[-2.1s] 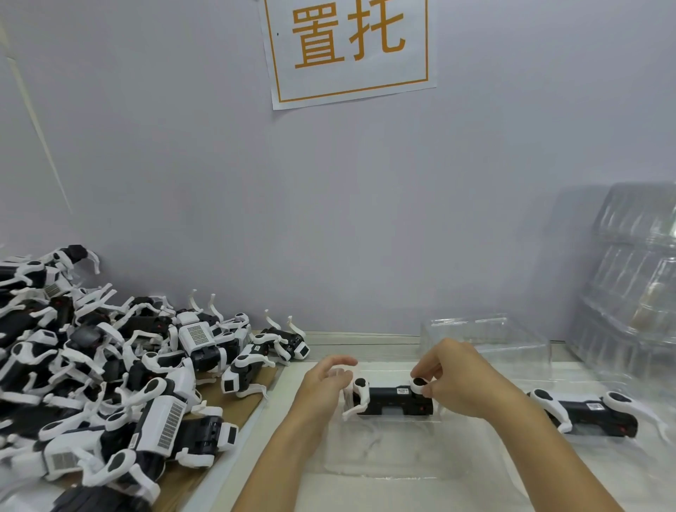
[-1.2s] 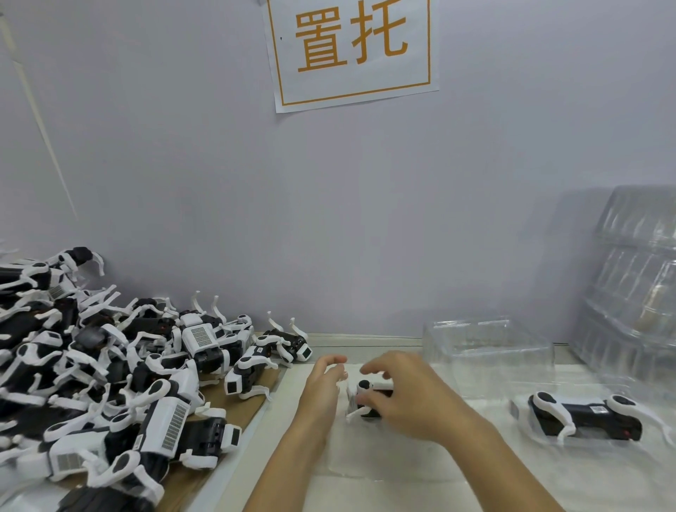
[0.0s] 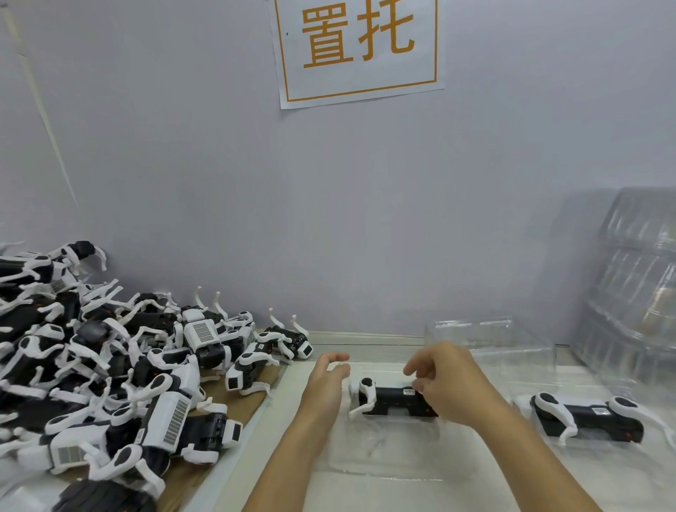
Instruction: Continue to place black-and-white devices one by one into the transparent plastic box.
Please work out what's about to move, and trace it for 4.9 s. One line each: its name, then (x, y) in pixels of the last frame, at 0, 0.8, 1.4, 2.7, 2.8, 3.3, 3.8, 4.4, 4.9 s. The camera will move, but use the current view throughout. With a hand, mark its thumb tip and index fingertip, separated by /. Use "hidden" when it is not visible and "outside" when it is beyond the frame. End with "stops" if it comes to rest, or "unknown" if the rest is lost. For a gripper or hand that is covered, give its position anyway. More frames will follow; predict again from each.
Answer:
black-and-white robot dog toy: (395, 401) (395, 401) (390, 402) (385, 353) (385, 349) (392, 347) (394, 357) (380, 351) (348, 319)
clear plastic tray: (391, 431) (391, 430) (387, 430) (387, 358) (387, 355) (390, 357) (394, 363) (382, 353) (340, 327)
left hand: (346, 369)/(354, 359) (362, 371)/(352, 354) (360, 371)/(347, 354) (397, 406)/(388, 340) (399, 402)/(390, 340) (405, 408)/(392, 344) (410, 407)/(386, 337) (404, 389)/(376, 347) (315, 325)/(347, 324)
right hand: (420, 381)/(408, 378) (416, 373)/(402, 376) (412, 367)/(402, 355) (417, 336)/(419, 313) (408, 337)/(423, 307) (412, 344)/(415, 318) (404, 366)/(408, 353) (461, 327)/(444, 311) (410, 338)/(396, 324)

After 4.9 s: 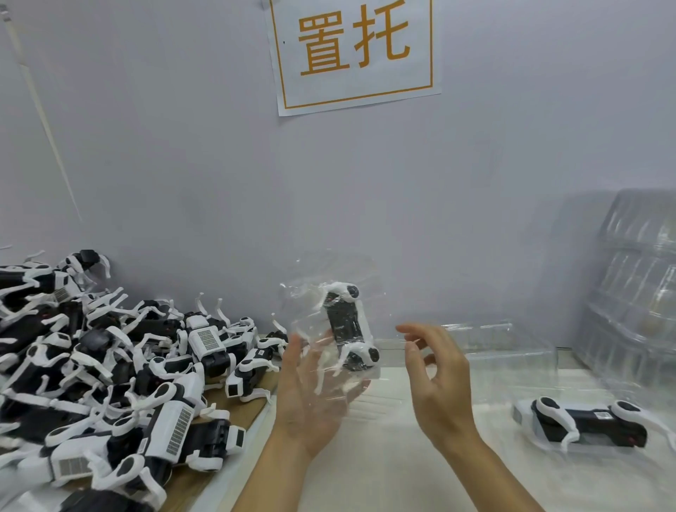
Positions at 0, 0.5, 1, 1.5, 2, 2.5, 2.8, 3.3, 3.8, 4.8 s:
black-and-white robot dog toy: (346, 325) (343, 324) (343, 324) (347, 326) (374, 350) (351, 325) (349, 325) (352, 321) (362, 373) (419, 415)
clear plastic tray: (338, 333) (335, 334) (336, 335) (338, 336) (363, 355) (344, 335) (343, 335) (346, 327) (358, 375) (419, 442)
left hand: (312, 332)/(346, 330) (295, 328)/(357, 329) (297, 326)/(356, 338) (303, 332)/(351, 331) (331, 340)/(371, 346) (306, 326)/(356, 331) (309, 324)/(364, 333) (310, 316)/(353, 324) (368, 395)/(359, 361) (366, 377)/(356, 387)
right hand: (408, 343)/(394, 330) (386, 352)/(391, 325) (360, 367)/(386, 319) (373, 355)/(369, 339) (386, 331)/(376, 296) (404, 328)/(395, 300) (373, 346)/(365, 331) (377, 343)/(366, 330) (465, 333)/(452, 324) (430, 345)/(414, 338)

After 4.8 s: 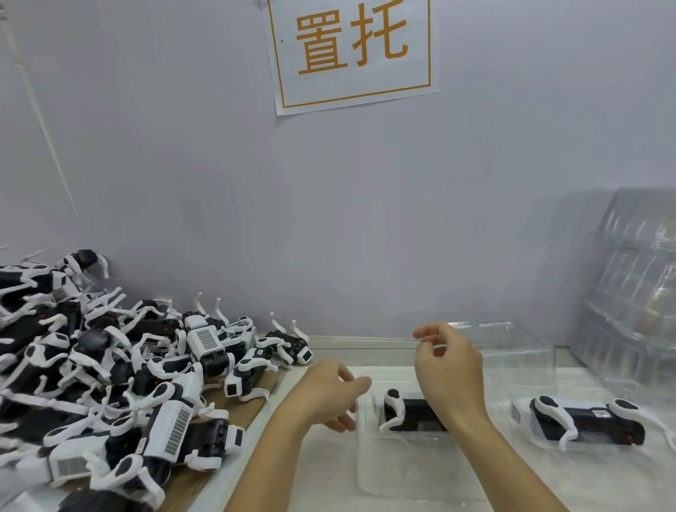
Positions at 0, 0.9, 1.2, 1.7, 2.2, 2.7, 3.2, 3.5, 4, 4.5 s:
black-and-white robot dog toy: (417, 414) (436, 414) (497, 415) (585, 423) (579, 421) stops
clear plastic tray: (417, 441) (440, 441) (489, 440) (588, 445) (580, 442) stops
black-and-white robot dog toy: (588, 422) (612, 424) (647, 426) hidden hidden hidden hidden hidden hidden hidden
clear plastic tray: (588, 443) (608, 444) (637, 447) hidden hidden hidden hidden hidden hidden hidden
stack of clear plastic trays: (501, 355) (501, 355) (501, 355) (501, 355) (487, 356) (434, 364) (372, 329) (373, 328) (374, 330) (363, 357)
clear plastic tray: hidden hidden hidden hidden hidden hidden (374, 314) (374, 314) (380, 311) (488, 272)
left hand: (365, 376)/(355, 386) (389, 377)/(387, 390) (414, 391)/(426, 404) (489, 456)/(508, 426) (395, 406)/(420, 395) (358, 382)/(364, 379) (350, 340)/(363, 342) (353, 340)/(366, 345) (341, 344)/(356, 349) (314, 382)/(303, 374)
right hand: (428, 344)/(412, 337) (430, 350)/(411, 346) (436, 349)/(418, 344) (451, 341)/(433, 336) (421, 365)/(418, 338) (413, 366)/(399, 342) (385, 327)/(394, 316) (392, 326)/(396, 318) (410, 319)/(411, 314) (516, 294)/(514, 286)

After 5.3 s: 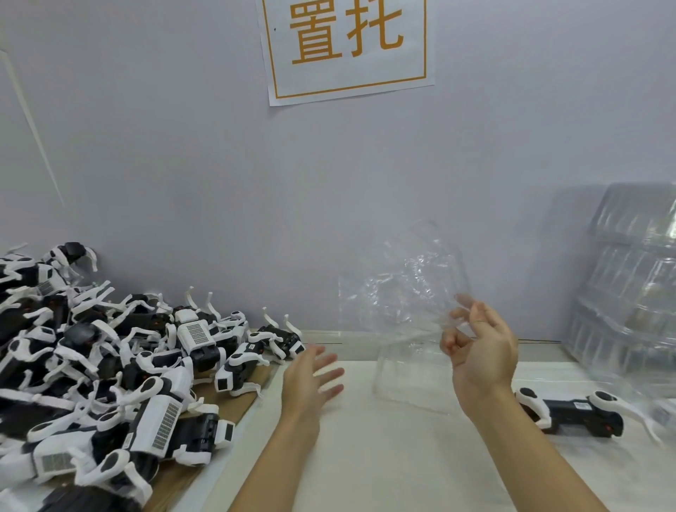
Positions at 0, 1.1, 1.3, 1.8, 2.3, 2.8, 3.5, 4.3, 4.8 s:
stack of clear plastic trays: (420, 372) (420, 372) (416, 355) (436, 365) (434, 349) (435, 359) (480, 352) stops
clear plastic tray: (406, 287) (342, 307) (281, 327) (298, 324) (305, 327) (317, 332) (358, 318) (347, 351) (358, 412)
left hand: (317, 348)/(329, 352) (291, 303)/(298, 312) (276, 291)/(258, 297) (292, 289)/(274, 295) (296, 293)/(278, 298) (310, 300)/(292, 303) (362, 297)/(366, 298) (303, 353)/(297, 339) (282, 349)/(288, 345)
right hand: (472, 304)/(454, 296) (436, 315)/(410, 316) (408, 356)/(401, 330) (376, 366)/(376, 345) (372, 371)/(369, 387) (371, 386)/(355, 366) (381, 325)/(392, 305) (423, 363)/(418, 343) (422, 353)/(410, 324)

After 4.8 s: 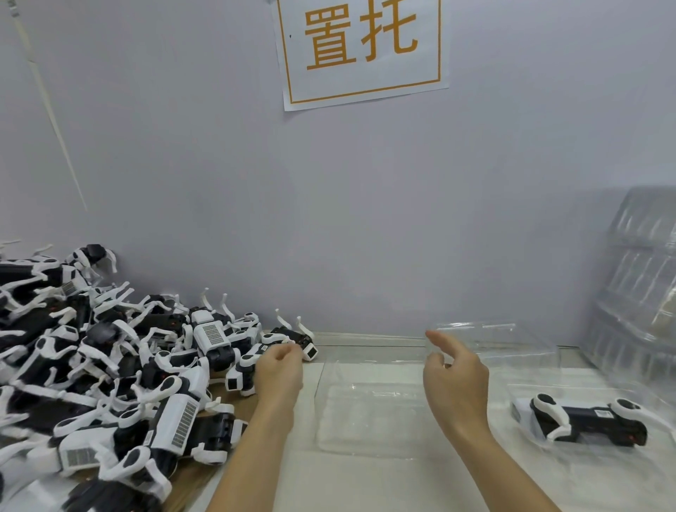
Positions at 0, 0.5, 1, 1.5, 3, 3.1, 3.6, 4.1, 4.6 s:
clear plastic tray: (375, 410) (375, 410) (375, 410) (375, 410) (375, 410) (375, 410) (375, 410) (373, 420) (383, 425)
black-and-white robot dog toy: (245, 375) (261, 364) (262, 359) (313, 308) (365, 323) (359, 323) (398, 332) (380, 357) (377, 382)
left hand: (296, 351)/(302, 347) (270, 379)/(264, 357) (254, 373)/(260, 363) (287, 308)/(292, 304) (334, 326)/(330, 309) (330, 326)/(324, 305) (382, 337)/(377, 295) (330, 366)/(335, 361) (334, 369)/(347, 366)
right hand: (437, 357)/(424, 328) (430, 387)/(400, 347) (430, 385)/(398, 350) (412, 368)/(393, 353) (379, 351)/(398, 306) (378, 348)/(404, 298) (401, 352)/(392, 315) (385, 372)/(378, 343) (393, 392)/(395, 391)

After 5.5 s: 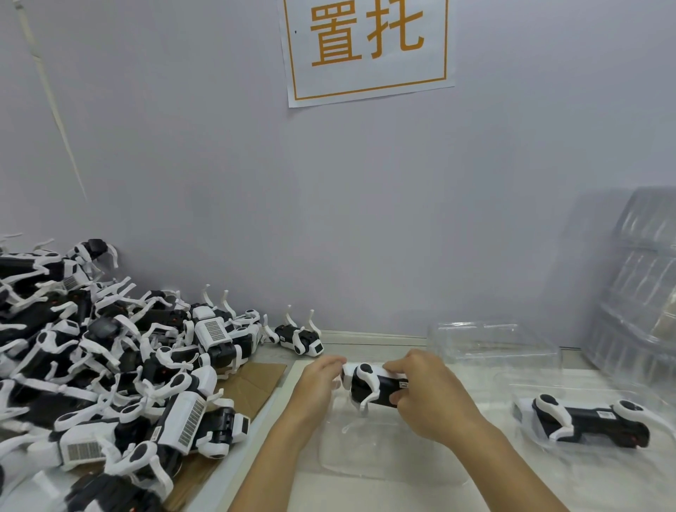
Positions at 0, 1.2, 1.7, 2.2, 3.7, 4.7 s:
black-and-white robot dog toy: (380, 386) (382, 404) (383, 403) (392, 402) (390, 403) (385, 403)
left hand: (340, 364)/(351, 364) (345, 393)/(343, 371) (374, 375)/(363, 380) (370, 372)/(356, 385) (375, 369)/(355, 384) (344, 372)/(356, 359)
right hand: (401, 389)/(390, 387) (409, 403)/(401, 399) (400, 396)/(379, 379) (410, 377)/(420, 380) (394, 381)/(394, 361) (390, 378)/(376, 357)

